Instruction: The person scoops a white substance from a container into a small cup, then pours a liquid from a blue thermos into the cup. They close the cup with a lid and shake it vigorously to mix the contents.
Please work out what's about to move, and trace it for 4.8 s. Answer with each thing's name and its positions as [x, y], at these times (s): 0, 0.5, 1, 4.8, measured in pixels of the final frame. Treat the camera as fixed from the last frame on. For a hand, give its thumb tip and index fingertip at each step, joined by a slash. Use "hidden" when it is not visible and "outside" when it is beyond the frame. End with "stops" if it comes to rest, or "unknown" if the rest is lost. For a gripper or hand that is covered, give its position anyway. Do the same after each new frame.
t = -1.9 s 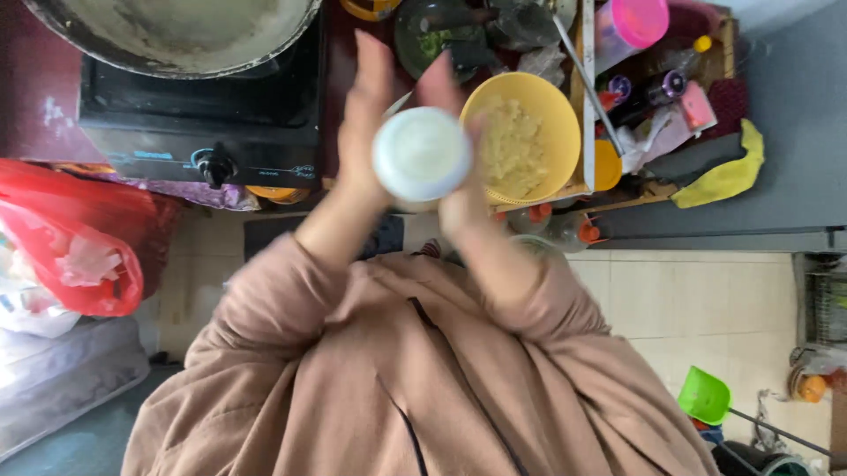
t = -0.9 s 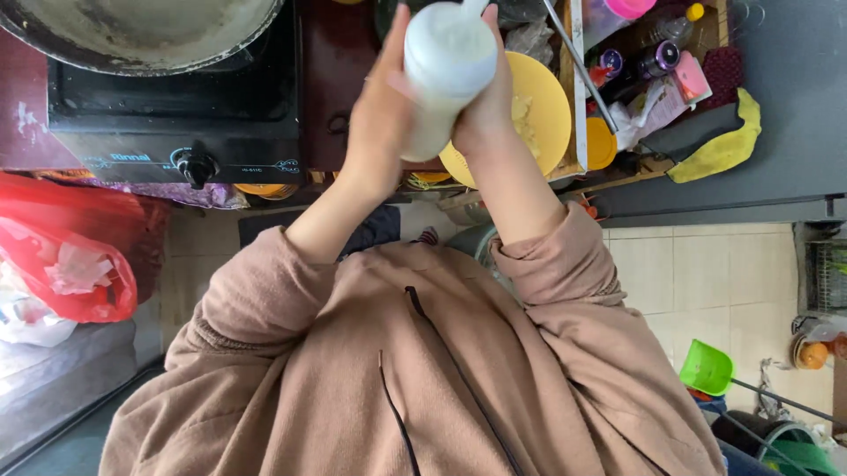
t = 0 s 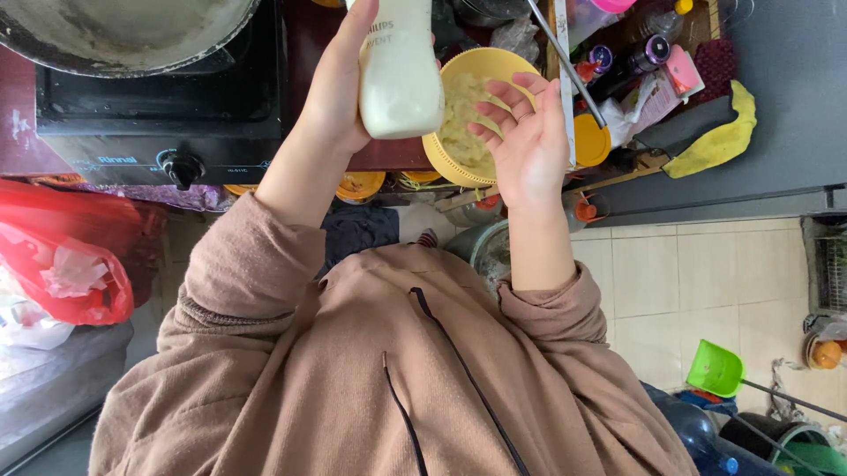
baby bottle of milk: [398, 61] [384, 65] [380, 76] [474, 154]
left hand: [369, 1]/[421, 20] [358, 15]/[382, 17] [343, 24]/[377, 24] [429, 141]/[446, 81]
right hand: [555, 86]/[517, 81] [554, 97]/[518, 92] [550, 107]/[514, 101] [547, 154]/[532, 81]

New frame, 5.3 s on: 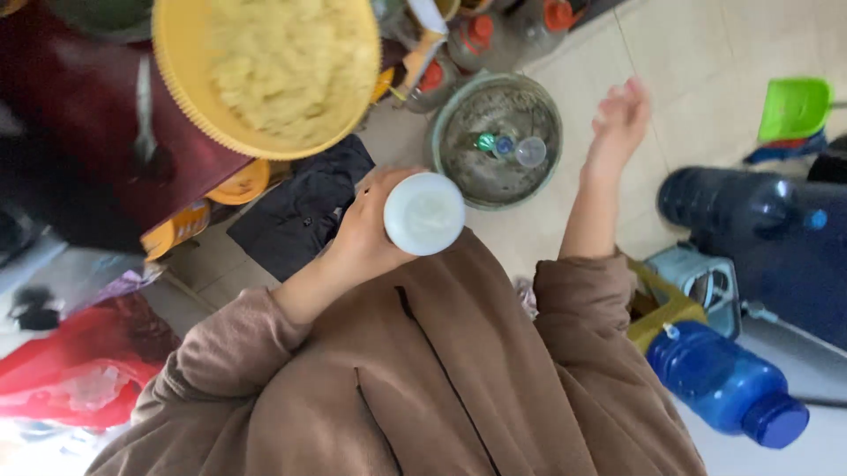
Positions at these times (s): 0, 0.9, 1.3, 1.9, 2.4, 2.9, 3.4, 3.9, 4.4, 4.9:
baby bottle of milk: [421, 216] [474, 165] [519, 168] [514, 243] [479, 274] [487, 199] [501, 67] outside outside outside
clear plastic bottle cap: [531, 152] [558, 100] [771, 136] [646, 455] [531, 396] [512, 215] [540, 50] outside outside outside
left hand: [439, 244]/[413, 172] [484, 196]/[458, 148] [528, 206]/[479, 127] [524, 250]/[478, 157] [489, 257]/[448, 173] [492, 220]/[461, 154] [479, 169]/[464, 109] [370, 245]/[345, 216] [358, 259]/[334, 237] [341, 243]/[319, 215]
right hand: [613, 99]/[623, 85] [554, 112]/[559, 106] [624, 172]/[656, 48] [554, 265]/[565, 151] [511, 265]/[485, 199] [509, 219]/[480, 134] [514, 82]/[538, 19] outside outside [463, 5]/outside

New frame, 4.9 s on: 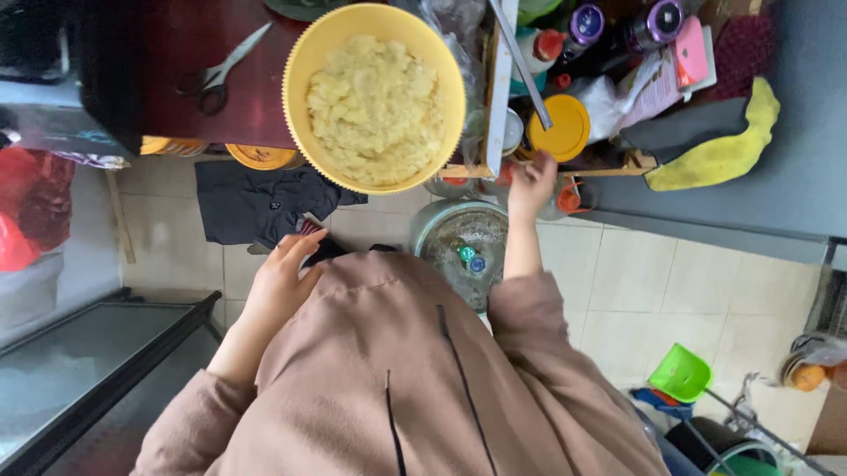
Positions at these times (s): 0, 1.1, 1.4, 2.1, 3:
yellow bowl of mashed potato: [373, 99] [307, 95] [292, 77] stops
clear disposable plastic glove: [467, 77] [467, 77] [441, 60] outside [345, 97]
left hand: [320, 267]/[322, 236] [195, 91]/[184, 45] [217, 97]/[198, 42] [426, 17]/[415, 28] [374, 205]/[351, 187]
right hand: [523, 165]/[543, 149] [440, 125]/[450, 109] [460, 73]/[465, 66] [641, 16]/outside [381, 199]/[415, 199]

